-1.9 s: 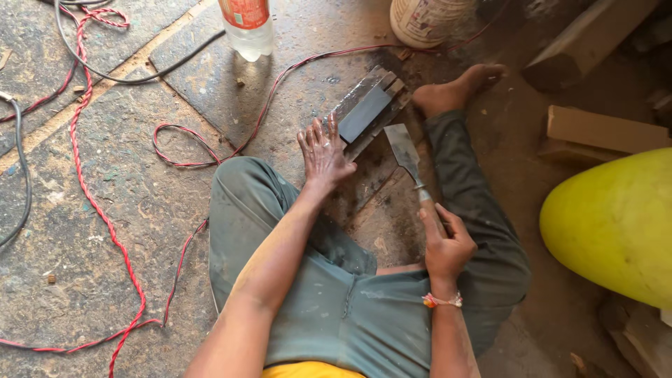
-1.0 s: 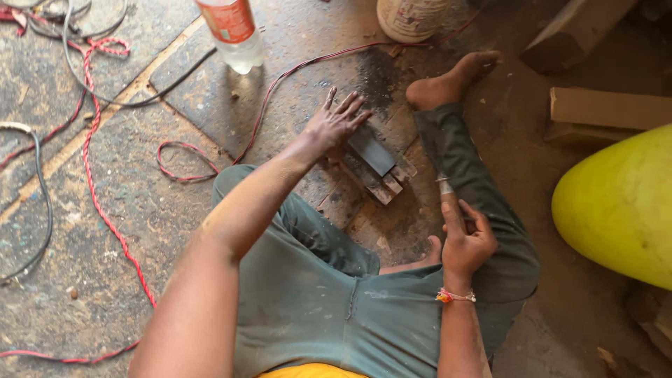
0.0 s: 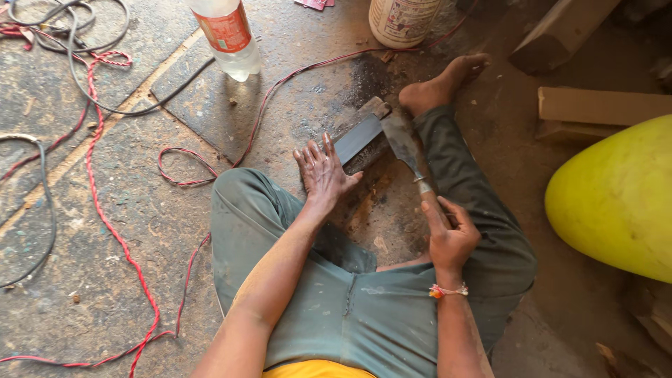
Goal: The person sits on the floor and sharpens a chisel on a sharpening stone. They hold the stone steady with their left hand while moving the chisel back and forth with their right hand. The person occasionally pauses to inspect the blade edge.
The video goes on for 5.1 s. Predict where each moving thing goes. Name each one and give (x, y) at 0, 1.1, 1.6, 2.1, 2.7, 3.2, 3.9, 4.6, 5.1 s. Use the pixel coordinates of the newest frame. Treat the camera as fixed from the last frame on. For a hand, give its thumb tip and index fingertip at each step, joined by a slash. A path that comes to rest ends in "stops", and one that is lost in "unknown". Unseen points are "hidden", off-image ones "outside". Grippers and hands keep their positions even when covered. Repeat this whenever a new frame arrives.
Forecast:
wide chisel with wooden handle: (418, 175) (388, 201) (383, 205) (391, 204) (409, 188) (402, 196) (423, 155) (386, 205) (395, 202)
grey sharpening stone on wooden base: (356, 140) (345, 152) stops
left hand: (361, 178)/(319, 135) (414, 205)/(391, 188) (409, 212)/(378, 190) (395, 209)/(394, 196) (408, 191)/(407, 182) (403, 192)/(399, 187) (425, 155)/(421, 154) (392, 196)/(388, 194) (396, 203)/(393, 198)
right hand: (427, 203)/(439, 196) (401, 223)/(411, 223) (398, 232)/(408, 231) (411, 228)/(418, 223) (425, 210)/(435, 214) (414, 222)/(422, 221) (436, 172)/(444, 168) (399, 225)/(408, 220) (406, 227)/(414, 223)

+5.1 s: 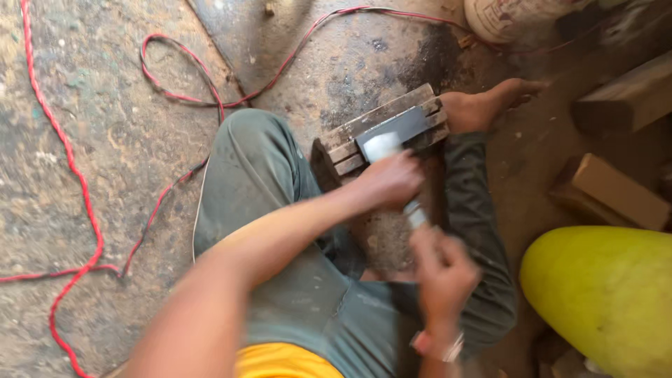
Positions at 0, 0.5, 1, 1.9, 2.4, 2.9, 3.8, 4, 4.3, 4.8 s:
wide chisel with wooden handle: (408, 200) (412, 203) (427, 199) (452, 168) (439, 168) (427, 190) (408, 210) (383, 234) (435, 172) (435, 170)
left hand: (402, 196)/(400, 190) (413, 194)/(412, 190) (428, 189)/(425, 185) (450, 162)/(446, 158) (427, 167)/(429, 161) (368, 173)/(346, 104) (440, 214)/(411, 196) (406, 239)/(387, 216) (464, 168)/(441, 149) (468, 170)/(458, 132)
right hand: (422, 239)/(429, 236) (427, 241)/(430, 242) (442, 235)/(441, 238) (474, 200)/(480, 198) (460, 200)/(468, 196) (432, 231)/(442, 229) (414, 245)/(427, 236) (391, 264)/(400, 256) (444, 201)/(456, 193) (445, 198)/(456, 190)

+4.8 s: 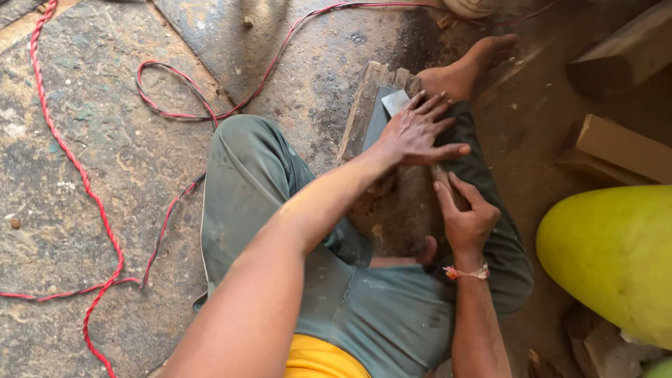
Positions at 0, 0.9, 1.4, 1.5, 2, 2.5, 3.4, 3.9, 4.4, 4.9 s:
wide chisel with wooden handle: (428, 155) (407, 185) (405, 195) (422, 158) (418, 167) (417, 175) (385, 220) (388, 222) (392, 220) (388, 210)
left hand: (462, 151)/(450, 115) (426, 199)/(425, 180) (436, 199)/(400, 168) (457, 156)/(416, 144) (446, 162)/(409, 153) (441, 163)/(441, 149) (415, 204)/(381, 200) (416, 201)/(384, 193) (422, 204)/(387, 197) (420, 193)/(391, 186)
right hand: (440, 181)/(450, 172) (412, 221)/(418, 221) (411, 226)/(417, 223) (433, 182)/(443, 176) (428, 191)/(435, 185) (428, 199)/(429, 201) (392, 251)/(405, 241) (394, 250)/(408, 243) (401, 244)/(410, 240) (394, 239)/(400, 230)

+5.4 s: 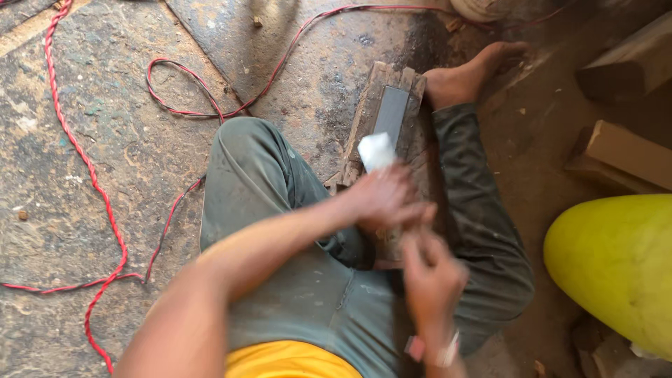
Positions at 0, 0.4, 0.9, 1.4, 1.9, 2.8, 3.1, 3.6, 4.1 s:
wide chisel with wooden handle: (402, 209) (432, 156) (441, 153) (445, 154) (439, 151) (413, 198) (417, 187) (414, 178) (432, 159)
left hand: (411, 214)/(422, 201) (453, 151)/(431, 139) (462, 150)/(441, 143) (464, 143)/(443, 141) (458, 149)/(440, 136) (433, 208)/(410, 174) (442, 191)/(416, 162) (435, 177)/(413, 158) (457, 160)/(428, 138)
right hand: (408, 242)/(415, 238) (438, 177)/(446, 172) (450, 176)/(460, 168) (452, 175)/(464, 167) (447, 178)/(456, 174) (424, 223)/(431, 218) (427, 217)/(432, 214) (422, 204)/(427, 199) (437, 183)/(446, 179)

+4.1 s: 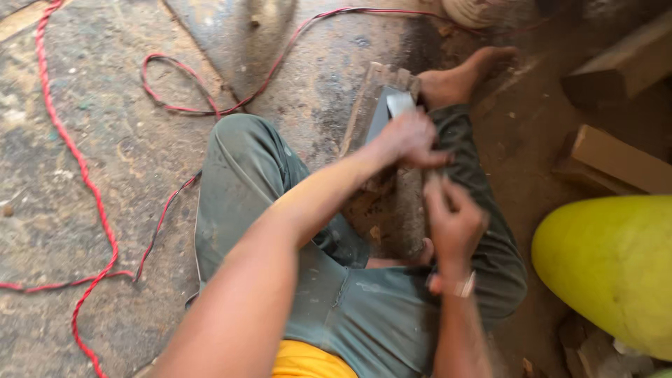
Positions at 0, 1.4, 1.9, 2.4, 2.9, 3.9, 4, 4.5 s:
wide chisel with wooden handle: (426, 161) (421, 175) (410, 186) (399, 195) (396, 203) (392, 223) (414, 186) (413, 192)
left hand: (450, 162)/(422, 141) (438, 171)/(410, 156) (430, 180)/(413, 169) (415, 188)/(408, 182) (417, 196)/(391, 191) (412, 209)/(381, 203) (433, 178)/(407, 171) (436, 180)/(407, 173)
right hand: (432, 184)/(441, 180) (435, 198)/(443, 194) (424, 213)/(424, 216) (408, 225)/(414, 226) (404, 229)/(411, 225) (397, 252)/(409, 244) (421, 209)/(429, 205) (423, 216)/(429, 217)

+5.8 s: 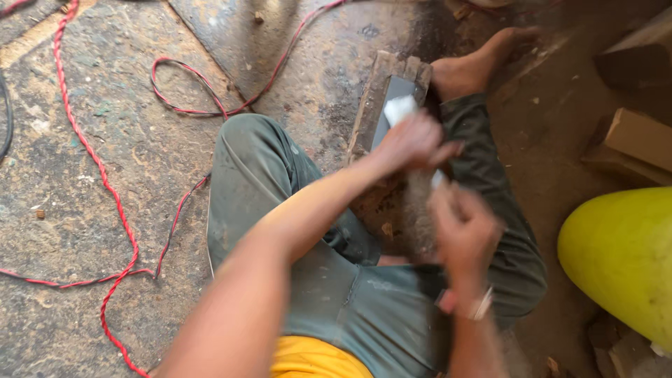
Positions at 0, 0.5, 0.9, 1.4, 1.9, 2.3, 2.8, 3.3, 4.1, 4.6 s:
wide chisel with wooden handle: (432, 168) (445, 149) (449, 147) (438, 156) (433, 172) (407, 219) (399, 221) (403, 221) (441, 145) (442, 150)
left hand: (461, 149)/(433, 140) (476, 133)/(448, 123) (469, 130)/(440, 132) (460, 141)/(430, 141) (457, 161)/(427, 152) (432, 202)/(399, 193) (422, 201)/(396, 194) (428, 198)/(400, 191) (470, 126)/(443, 124) (468, 131)/(443, 130)
right hand: (442, 192)/(444, 194) (452, 171)/(454, 173) (462, 165)/(471, 160) (448, 176)/(458, 172) (443, 197)/(452, 196) (415, 249)/(423, 244) (407, 249)/(420, 243) (408, 252)/(425, 241) (448, 171)/(464, 164) (453, 172)/(464, 168)

